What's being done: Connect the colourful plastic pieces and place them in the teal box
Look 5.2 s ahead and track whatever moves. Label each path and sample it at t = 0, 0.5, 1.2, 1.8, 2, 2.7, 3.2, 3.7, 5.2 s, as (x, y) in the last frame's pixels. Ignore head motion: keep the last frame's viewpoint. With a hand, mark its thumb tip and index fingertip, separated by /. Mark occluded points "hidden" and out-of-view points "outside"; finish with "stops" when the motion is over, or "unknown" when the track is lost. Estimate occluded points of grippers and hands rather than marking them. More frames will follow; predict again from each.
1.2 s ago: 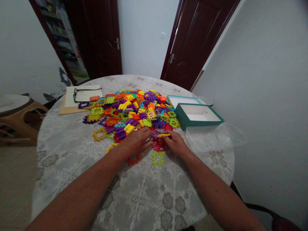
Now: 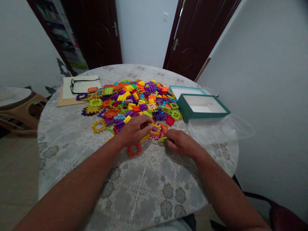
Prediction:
stack of yellow, purple and red plastic pieces: (155, 130) (160, 138) (157, 140) (157, 139) (157, 141) (155, 143) (157, 141) (158, 142) (158, 139)
left hand: (152, 128)/(153, 127) (155, 140)/(159, 135) (153, 143)/(155, 140) (151, 142)/(158, 132) (152, 143)/(154, 140) (152, 146)/(152, 143) (154, 145)/(156, 140) (153, 144)/(153, 142) (155, 142)/(154, 139)
right hand: (168, 142)/(168, 144) (168, 144)/(158, 139) (161, 135)/(159, 132) (165, 142)/(165, 143) (164, 144)/(160, 145) (165, 133)/(162, 131) (169, 126)/(166, 127) (164, 137)/(160, 141) (173, 125)/(168, 120)

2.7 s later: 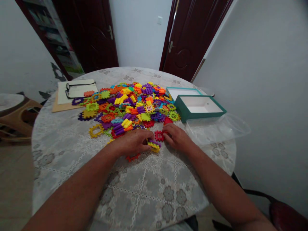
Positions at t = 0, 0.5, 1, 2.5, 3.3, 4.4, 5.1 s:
stack of yellow, purple and red plastic pieces: (154, 145) (156, 144) (156, 145) (157, 141) (157, 137) (163, 134) (190, 105)
left hand: (151, 148)/(151, 145) (153, 147)/(155, 143) (152, 147)/(152, 144) (154, 145)/(153, 142) (153, 144)/(157, 133) (155, 139)/(160, 127) (151, 131)/(154, 128)
right hand: (164, 135)/(161, 133) (168, 128)/(165, 129) (163, 139)/(159, 143) (171, 126)/(167, 122) (163, 134)/(161, 136) (163, 138)/(163, 135) (185, 107)/(189, 108)

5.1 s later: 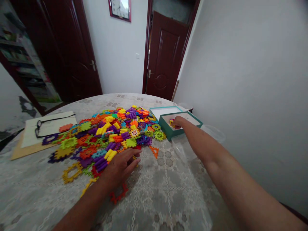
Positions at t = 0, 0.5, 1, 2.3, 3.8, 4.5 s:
stack of orange, white and yellow plastic pieces: (119, 193) (119, 193) (111, 200) (142, 156) (140, 162) (139, 164)
left hand: (138, 159)/(141, 154) (126, 147)/(128, 145) (97, 138)/(101, 134) (134, 171)/(138, 161) (138, 162)/(144, 153) (137, 166)/(143, 156)
right hand: (170, 125)/(173, 125) (174, 118)/(173, 118) (123, 203)/(116, 192) (147, 155)/(145, 155) (146, 158)/(141, 154) (146, 163)/(147, 159)

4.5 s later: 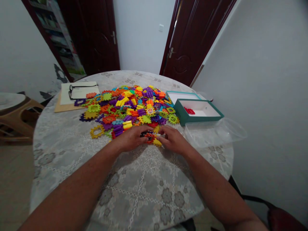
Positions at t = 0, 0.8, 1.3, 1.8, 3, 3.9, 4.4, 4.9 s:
stack of orange, white and yellow plastic pieces: (152, 137) (153, 140) (152, 142) (153, 139) (158, 132) (197, 109) stops
left hand: (148, 140)/(155, 132) (149, 144)/(157, 135) (149, 145)/(152, 141) (149, 144)/(157, 134) unknown
right hand: (157, 139)/(158, 137) (157, 139)/(156, 143) (158, 134)/(158, 136) (160, 136)/(157, 138) (161, 137)/(159, 133) (192, 106)/(195, 105) (192, 112)/(195, 107) (197, 106)/(198, 103)

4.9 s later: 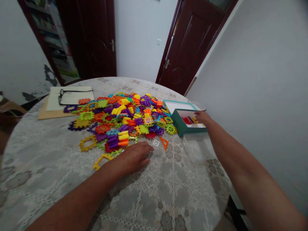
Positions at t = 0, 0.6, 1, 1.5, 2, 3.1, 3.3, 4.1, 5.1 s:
bunch of purple, yellow and orange ribbed pieces: (118, 140) (118, 140) (118, 140) (131, 141) (151, 143) (147, 149) (148, 150) (153, 148) hidden
left hand: (148, 160)/(154, 154) (136, 146)/(141, 136) (97, 176)/(96, 143) (129, 159)/(125, 133) (149, 147)/(152, 136) (142, 148)/(148, 137) (146, 150)/(149, 138) (150, 147)/(150, 139) (139, 143)/(143, 139)
right hand: (195, 117)/(195, 114) (152, 157)/(146, 151) (145, 165)/(137, 161) (148, 159)/(142, 149) (152, 150)/(149, 142) (149, 156)/(146, 145) (152, 156)/(148, 145) (153, 149)/(149, 144) (177, 103)/(177, 101)

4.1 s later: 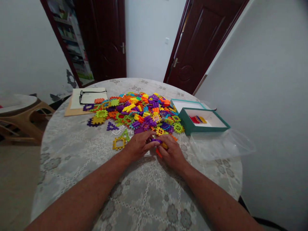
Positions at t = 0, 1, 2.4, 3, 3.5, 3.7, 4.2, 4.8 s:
left hand: (157, 143)/(157, 136) (146, 140)/(151, 136) (152, 148)/(159, 142) (153, 148)/(156, 145) (154, 149)/(153, 148) (153, 148)/(153, 148) (152, 147)/(156, 143) (153, 147)/(155, 145)
right hand: (159, 145)/(156, 141) (185, 102)/(184, 100) (171, 139)/(169, 140) (165, 152)/(156, 148) (161, 141)/(160, 136) (164, 139)/(162, 136) (159, 147)/(159, 147) (162, 142)/(163, 140)

